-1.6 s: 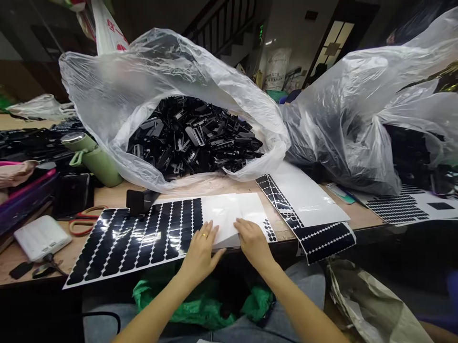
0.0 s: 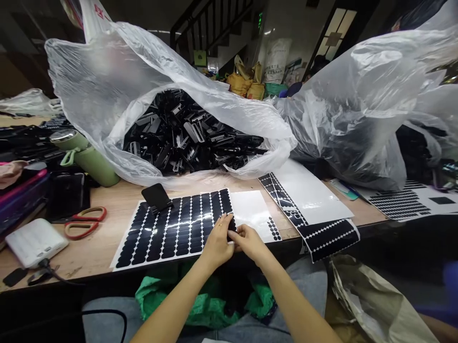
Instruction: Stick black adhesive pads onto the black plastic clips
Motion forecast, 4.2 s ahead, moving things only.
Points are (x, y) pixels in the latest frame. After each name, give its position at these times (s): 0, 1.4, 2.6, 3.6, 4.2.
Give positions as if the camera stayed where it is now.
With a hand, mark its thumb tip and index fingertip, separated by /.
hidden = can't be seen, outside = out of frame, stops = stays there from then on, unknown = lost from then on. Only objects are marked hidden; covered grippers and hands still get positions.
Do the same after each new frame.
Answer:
left hand: (227, 241)/(233, 215) (220, 155)/(210, 151) (194, 225)/(194, 219) (220, 193)/(221, 190) (221, 189)/(210, 190)
right hand: (228, 227)/(234, 231) (235, 225)/(235, 220) (219, 194)/(226, 191) (218, 195)/(221, 197) (224, 209)/(232, 215)

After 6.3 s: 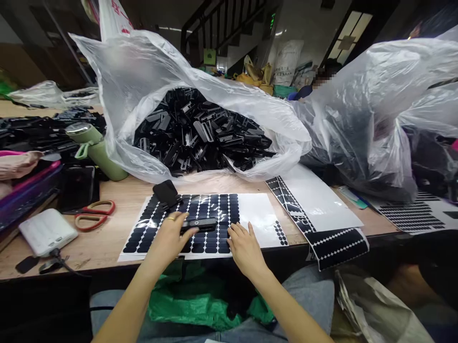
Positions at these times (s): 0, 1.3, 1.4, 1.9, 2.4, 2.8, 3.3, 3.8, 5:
black square plastic holder: (166, 194) (215, 204) stops
black plastic clip: (200, 225) (200, 241) (200, 241) (199, 239) (207, 232) (211, 231) (209, 229) (215, 232) (225, 247)
black adhesive pad: hidden hidden hidden hidden hidden hidden (231, 204) (244, 206) hidden
left hand: (190, 223)/(181, 211) (211, 198)/(210, 191) (202, 202)/(198, 193) (201, 237)/(192, 212) (203, 229)/(199, 219) (209, 239)/(205, 221) (205, 229)/(202, 219) (208, 225)/(208, 224) (224, 237)/(230, 232)
right hand: (230, 236)/(226, 228) (230, 236)/(227, 228) (236, 223)/(235, 216) (234, 196)/(237, 195) (235, 196)/(236, 194) (233, 196)/(232, 195) (234, 199)/(237, 202) (248, 204)/(250, 207) (234, 242)/(235, 249)

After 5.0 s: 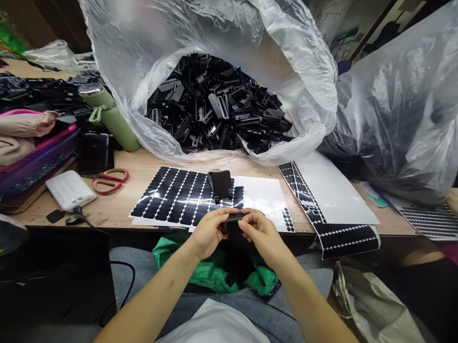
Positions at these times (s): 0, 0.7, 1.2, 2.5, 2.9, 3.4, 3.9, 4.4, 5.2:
black plastic clip: (233, 224) (237, 225) (244, 223) (248, 220) (250, 215) hidden hidden hidden hidden
black plastic clip: hidden hidden hidden hidden hidden hidden hidden (276, 159) (282, 196)
black plastic clip: hidden hidden hidden hidden hidden hidden hidden (275, 175) (253, 169)
black adhesive pad: hidden hidden hidden hidden hidden (276, 199) (310, 217) (304, 199) (300, 201)
left hand: (231, 215)/(239, 211) (235, 216)/(240, 210) (238, 217)/(237, 211) (244, 214)/(243, 207) (240, 210)/(240, 205) (261, 201)/(258, 191) (267, 147)/(266, 133) (277, 168)/(271, 152) (271, 183)/(270, 188)
right hand: (241, 221)/(242, 227) (245, 220)/(245, 228) (270, 211)/(272, 209) (257, 215)/(259, 216) (248, 228)/(246, 232) (287, 201)/(285, 202) (320, 220)/(315, 222) (316, 201)/(310, 203) (313, 200)/(309, 207)

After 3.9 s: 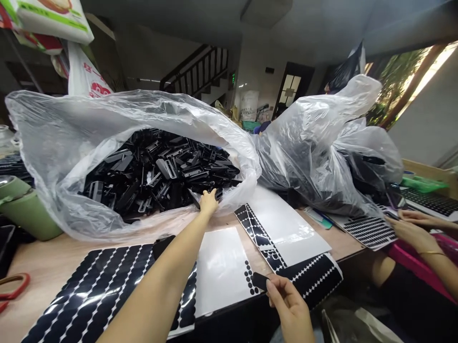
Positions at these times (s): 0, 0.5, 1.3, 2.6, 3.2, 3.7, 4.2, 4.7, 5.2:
black plastic clip: hidden (217, 219) (220, 267) (219, 294) (220, 296) (220, 299) (215, 309) (188, 325) (192, 316)
black plastic clip: hidden (225, 233) (205, 229) stops
black adhesive pad: (260, 281) (245, 261) (236, 269) (235, 295) (237, 298) (235, 300) hidden hidden hidden
left hand: (219, 200)/(216, 188) (217, 229)/(214, 211) (209, 252)/(210, 258) (208, 275)/(207, 285) (209, 278)/(210, 289) (208, 280)/(210, 290) (203, 291)/(205, 304) (175, 305)/(179, 313) (181, 299)/(182, 304)
right hand: (268, 283)/(267, 284) (254, 262)/(253, 264) (246, 265)/(247, 273) (244, 291)/(248, 301) (245, 292)/(249, 301) (244, 294)/(248, 302) (238, 298)/(248, 299) (249, 262)/(250, 266) (223, 289)/(221, 292)

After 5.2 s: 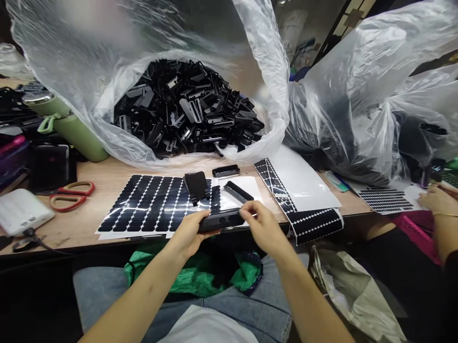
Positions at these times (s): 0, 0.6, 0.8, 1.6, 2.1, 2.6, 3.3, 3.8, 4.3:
black plastic clip: (221, 221) (218, 223) (224, 217) (229, 227) (229, 225) (230, 226) (230, 226) (227, 224) (228, 223)
left hand: (211, 211)/(213, 213) (216, 211)/(218, 215) (213, 208)/(216, 214) (214, 231)/(217, 226) (217, 229)/(222, 223) (219, 231)/(224, 227) (219, 232)/(224, 228) (216, 225)/(218, 220) (220, 220)/(221, 214)
right hand: (246, 208)/(244, 211) (230, 216)/(230, 219) (241, 212)/(246, 215) (249, 220)/(251, 226) (248, 223)/(250, 230) (250, 224)/(250, 229) (250, 224)/(249, 229) (263, 207)/(263, 208) (244, 213)/(242, 217)

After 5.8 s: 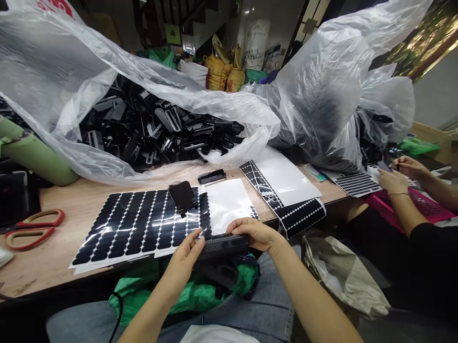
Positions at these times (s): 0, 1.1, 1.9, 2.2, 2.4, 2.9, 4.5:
black plastic clip: (223, 246) (213, 243) (201, 245) (197, 251) (192, 249) (185, 242) (203, 241)
left hand: (203, 237)/(206, 229) (216, 248)/(212, 234) (209, 249)/(205, 239) (202, 254)/(199, 244) (195, 252)/(193, 243) (184, 247)/(182, 236) (200, 246)/(196, 237)
right hand: (231, 233)/(228, 232) (235, 223)/(235, 226) (215, 222)/(218, 217) (206, 194)/(206, 192) (202, 198)/(198, 197) (211, 221)/(216, 225) (225, 230)/(226, 235)

